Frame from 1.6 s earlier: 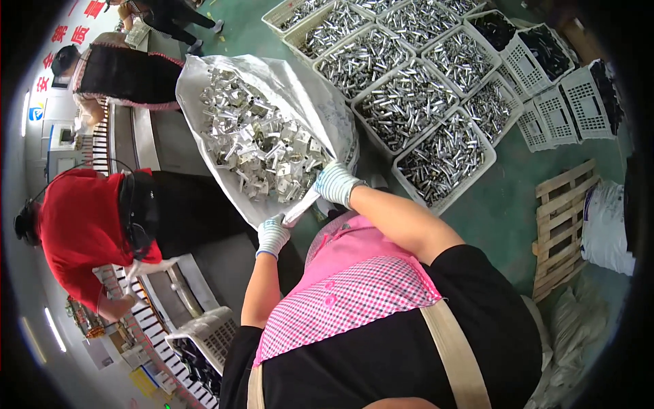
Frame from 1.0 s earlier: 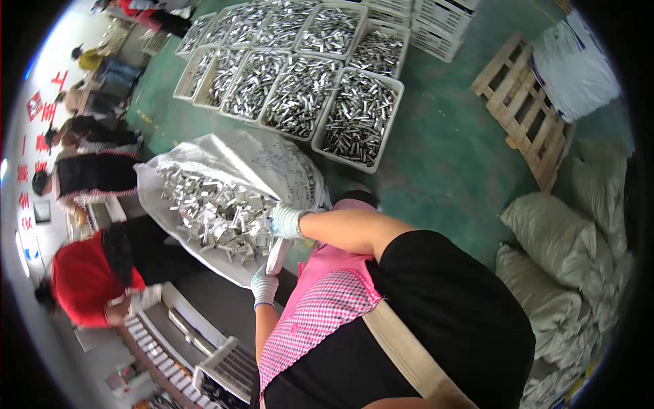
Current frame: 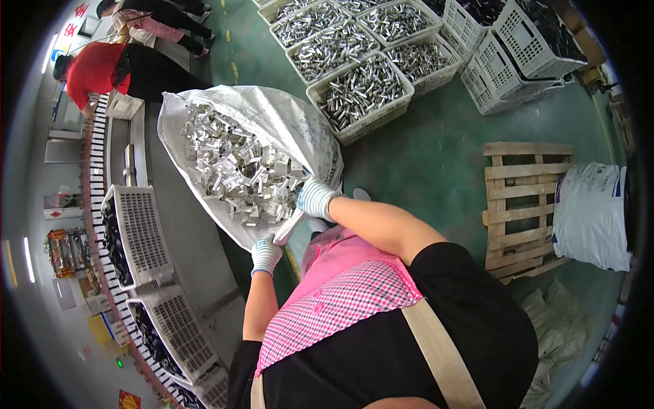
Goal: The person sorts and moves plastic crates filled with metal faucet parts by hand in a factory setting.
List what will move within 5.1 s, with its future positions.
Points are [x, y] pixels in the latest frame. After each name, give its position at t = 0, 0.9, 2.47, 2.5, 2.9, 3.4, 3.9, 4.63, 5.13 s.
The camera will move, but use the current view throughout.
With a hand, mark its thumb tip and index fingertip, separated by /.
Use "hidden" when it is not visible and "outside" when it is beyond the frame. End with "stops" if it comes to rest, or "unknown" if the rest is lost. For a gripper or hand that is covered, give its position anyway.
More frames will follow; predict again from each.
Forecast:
white woven sack of metal plates: [248, 164] [222, 151] [206, 194] [206, 193] [204, 189] [219, 204] [202, 197] [152, 151] hidden
left hand: [275, 241]/[275, 236] [262, 226]/[264, 222] [289, 181]/[294, 188] [287, 180]/[292, 187] [281, 155]/[284, 157] [339, 166]/[336, 173] [344, 168]/[341, 183] [164, 135]/[163, 135] [166, 72]/[168, 69]
right hand: [309, 204]/[308, 202] [288, 170]/[292, 170] [280, 130]/[283, 128] [279, 128]/[281, 126] [261, 108]/[263, 107] [285, 124]/[289, 121] [250, 117]/[241, 120] [188, 73]/[188, 73] [226, 35]/[233, 35]

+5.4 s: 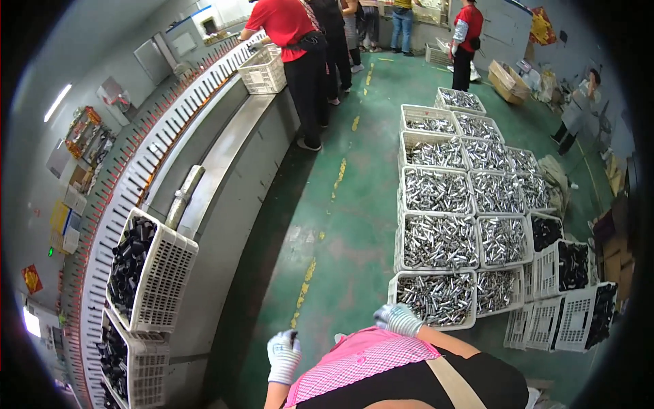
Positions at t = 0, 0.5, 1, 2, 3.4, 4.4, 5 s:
white plastic crate of faucet parts: [461, 100] [461, 100] [461, 100] [461, 100] [461, 100] [453, 97] [447, 77]
left hand: [299, 339]/[298, 333] [327, 230]/[329, 225] [330, 131]/[332, 130] [365, 45]/[365, 46] [434, 59]/[435, 61] [430, 80]/[427, 81] [421, 65]/[420, 66]
right hand: [382, 320]/[383, 315] [426, 309]/[430, 310] [379, 150]/[381, 155] [416, 85]/[418, 90] [453, 83]/[454, 87] [460, 111]/[461, 112] [455, 82]/[455, 84]

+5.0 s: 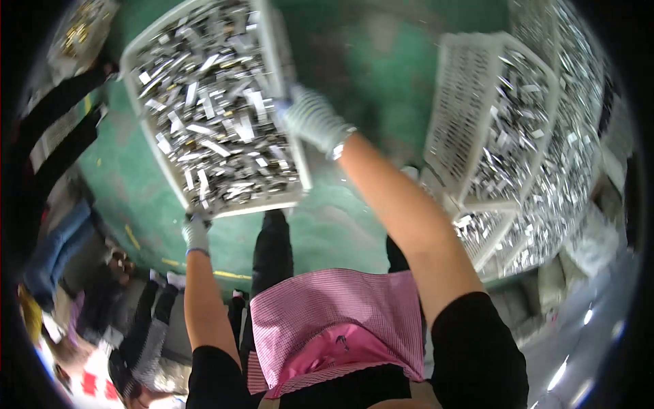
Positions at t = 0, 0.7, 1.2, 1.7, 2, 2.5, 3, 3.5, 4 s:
white plastic crate of faucet parts: [213, 107] [225, 107] [225, 107] [225, 107] [225, 107] [225, 107] [241, 127] [230, 138] [231, 138]
white plastic crate of faucet parts: hidden [503, 139] [505, 151] [478, 121] [436, 102] [385, 87] [395, 76] [395, 79] [381, 82]
left hand: [201, 210]/[204, 209] [475, 151]/[457, 132] [473, 137]/[459, 127] [428, 95]/[413, 87] [379, 138]/[358, 120] [305, 208]/[308, 207] [264, 192]/[267, 191] [265, 196]/[267, 191] [339, 182]/[344, 183]
right hand: [286, 106]/[289, 96] [513, 200]/[516, 202] [495, 198]/[500, 203] [494, 159]/[499, 152] [481, 151]/[487, 133] [450, 130]/[455, 109] [462, 135]/[469, 115] [482, 118]/[478, 107] [466, 55]/[459, 56]

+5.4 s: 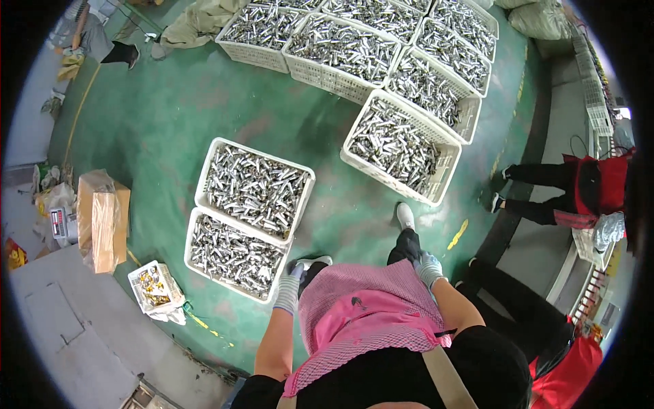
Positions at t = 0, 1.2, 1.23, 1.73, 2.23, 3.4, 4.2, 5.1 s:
left hand: [303, 265]/[298, 261] [391, 262]/[379, 265] [395, 259]/[384, 262] [437, 215]/[431, 221] [427, 227]/[416, 235] [326, 203]/[317, 198] [359, 260]/[343, 259] [407, 260]/[395, 261]
right hand: [416, 261]/[422, 250] [472, 193]/[468, 186] [471, 192]/[467, 185] [468, 159]/[467, 157] [473, 146]/[462, 138] [437, 186]/[438, 178] [449, 208]/[446, 198] [459, 200]/[453, 193]

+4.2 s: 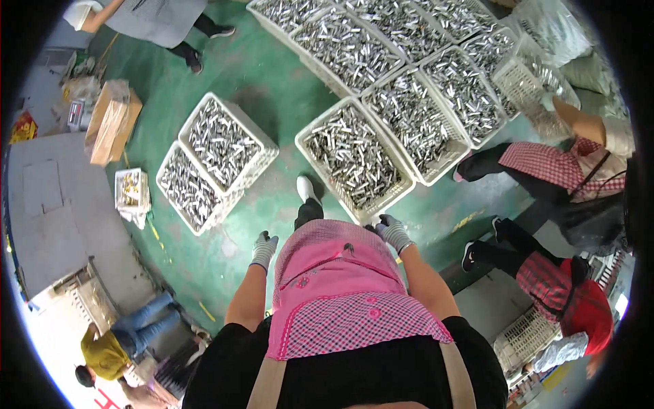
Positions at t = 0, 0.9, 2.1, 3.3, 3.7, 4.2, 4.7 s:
white plastic crate of faucet parts: [354, 158] [354, 158] [347, 161] [334, 172] [278, 211] [267, 221] [256, 225]
left hand: [277, 239]/[266, 233] [322, 258]/[314, 255] [342, 199]/[338, 205] [350, 225]/[354, 225] [301, 258]/[306, 258] [284, 260]/[290, 260] [377, 202]/[371, 204]
right hand: [377, 225]/[381, 217] [391, 223]/[390, 215] [408, 185]/[407, 186] [365, 142]/[364, 137] [294, 184]/[292, 181] [271, 198]/[272, 195] [441, 176]/[443, 169]

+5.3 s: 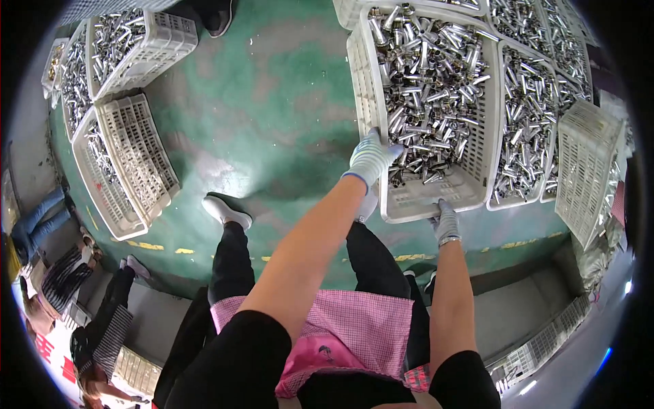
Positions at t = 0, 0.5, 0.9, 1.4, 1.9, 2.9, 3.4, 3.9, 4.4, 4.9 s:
white plastic crate of faucet parts: [429, 110] [413, 114] [424, 132] [396, 120] [391, 112] [385, 121] stops
chrome faucet tube: hidden hidden hidden hidden hidden [280, 25] [280, 25] [280, 25] [280, 25] outside
left hand: [395, 148]/[372, 132] [357, 148]/[346, 143] [317, 166]/[308, 161] [330, 171]/[318, 169] [338, 172]/[325, 162] [266, 225]/[249, 207] [288, 233]/[270, 207] [255, 226]/[227, 203] [249, 150]/[226, 119] [199, 144]/[188, 118]
right hand: [441, 198]/[439, 200] [411, 210]/[409, 210] [439, 201]/[452, 195] [387, 81]/[393, 56] [348, 51]/[357, 32] [449, 285]/[454, 268] [436, 304]/[446, 283] [479, 271]/[485, 252] [313, 44]/[313, 21] [288, 17]/[297, 6]

